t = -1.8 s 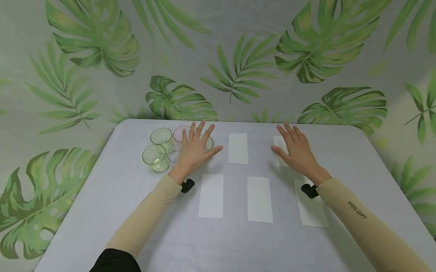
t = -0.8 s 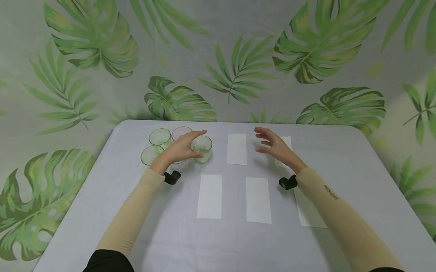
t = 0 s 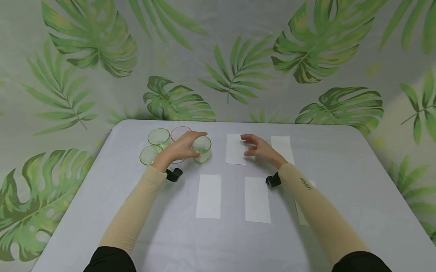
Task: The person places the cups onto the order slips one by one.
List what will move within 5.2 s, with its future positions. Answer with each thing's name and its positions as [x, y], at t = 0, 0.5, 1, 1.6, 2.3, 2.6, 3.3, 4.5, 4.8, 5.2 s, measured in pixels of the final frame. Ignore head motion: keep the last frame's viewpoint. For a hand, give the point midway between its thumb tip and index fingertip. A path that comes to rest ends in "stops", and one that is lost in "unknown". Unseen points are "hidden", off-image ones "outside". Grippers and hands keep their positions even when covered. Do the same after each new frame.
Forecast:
green glass cup: [202, 149] [209, 147] [218, 146] [232, 143] [240, 143] stops
left hand: [207, 145] [214, 143] [224, 141] [236, 137] [243, 139] [244, 138] [239, 136] [194, 143] [185, 148] [180, 152]
right hand: [245, 145] [244, 147] [243, 148] [244, 149] [244, 148] [245, 148] [246, 148] [278, 142] [286, 144] [291, 146]

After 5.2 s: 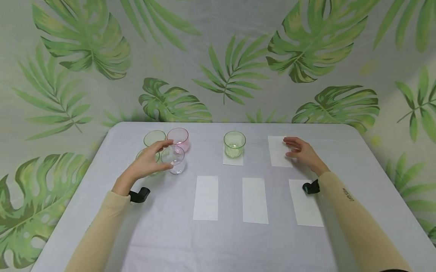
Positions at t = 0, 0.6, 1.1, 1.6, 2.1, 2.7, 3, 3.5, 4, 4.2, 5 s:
clear glass cup: [174, 159] [174, 160] [175, 161] [182, 162] [200, 162] [229, 164] [248, 160] [268, 151] [275, 147] [275, 147] [283, 145]
left hand: [176, 153] [179, 155] [180, 156] [186, 155] [204, 156] [233, 158] [252, 154] [273, 144] [280, 141] [281, 140] [287, 138]

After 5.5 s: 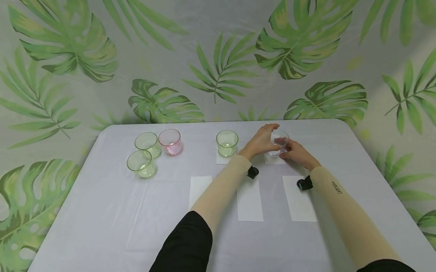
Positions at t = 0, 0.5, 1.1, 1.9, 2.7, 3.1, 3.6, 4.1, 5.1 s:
left hand: [282, 136] [283, 136] [283, 134] [270, 137] [211, 137] [173, 139] [144, 151] [143, 159] [148, 160]
right hand: [279, 148] [278, 147] [280, 147] [290, 144] [304, 149] [314, 152] [323, 157] [321, 164] [310, 181]

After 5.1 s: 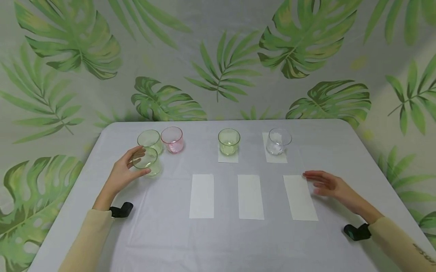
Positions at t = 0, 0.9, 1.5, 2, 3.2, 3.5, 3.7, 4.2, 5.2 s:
green glass cup: [146, 162] [181, 154] [205, 153] [225, 156] [288, 178] [299, 183] [304, 186] stops
left hand: [151, 157] [184, 151] [208, 150] [228, 154] [291, 177] [302, 182] [307, 185] [312, 187] [300, 177]

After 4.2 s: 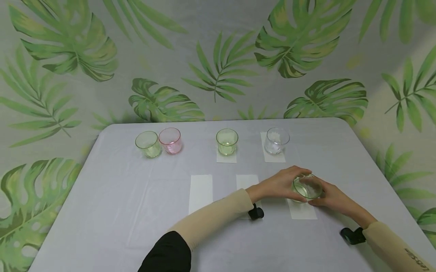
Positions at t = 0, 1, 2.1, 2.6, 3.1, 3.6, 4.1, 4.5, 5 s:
left hand: [310, 186] [298, 176] [222, 153] [189, 141] [175, 135] stops
right hand: [306, 189] [305, 188] [320, 178] [313, 172] [298, 168] [282, 169] [266, 173] [258, 177] [255, 182]

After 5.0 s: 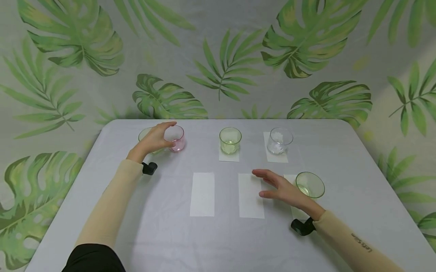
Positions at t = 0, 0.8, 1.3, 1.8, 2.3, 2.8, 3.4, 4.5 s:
pink glass cup: [175, 138] [178, 139] [184, 142] [195, 150] [206, 158] [223, 167] [239, 176] [254, 188]
left hand: [179, 134] [183, 133] [189, 137] [200, 145] [211, 153] [228, 163] [244, 173] [259, 185]
right hand: [258, 182] [259, 187] [258, 190] [258, 192] unknown

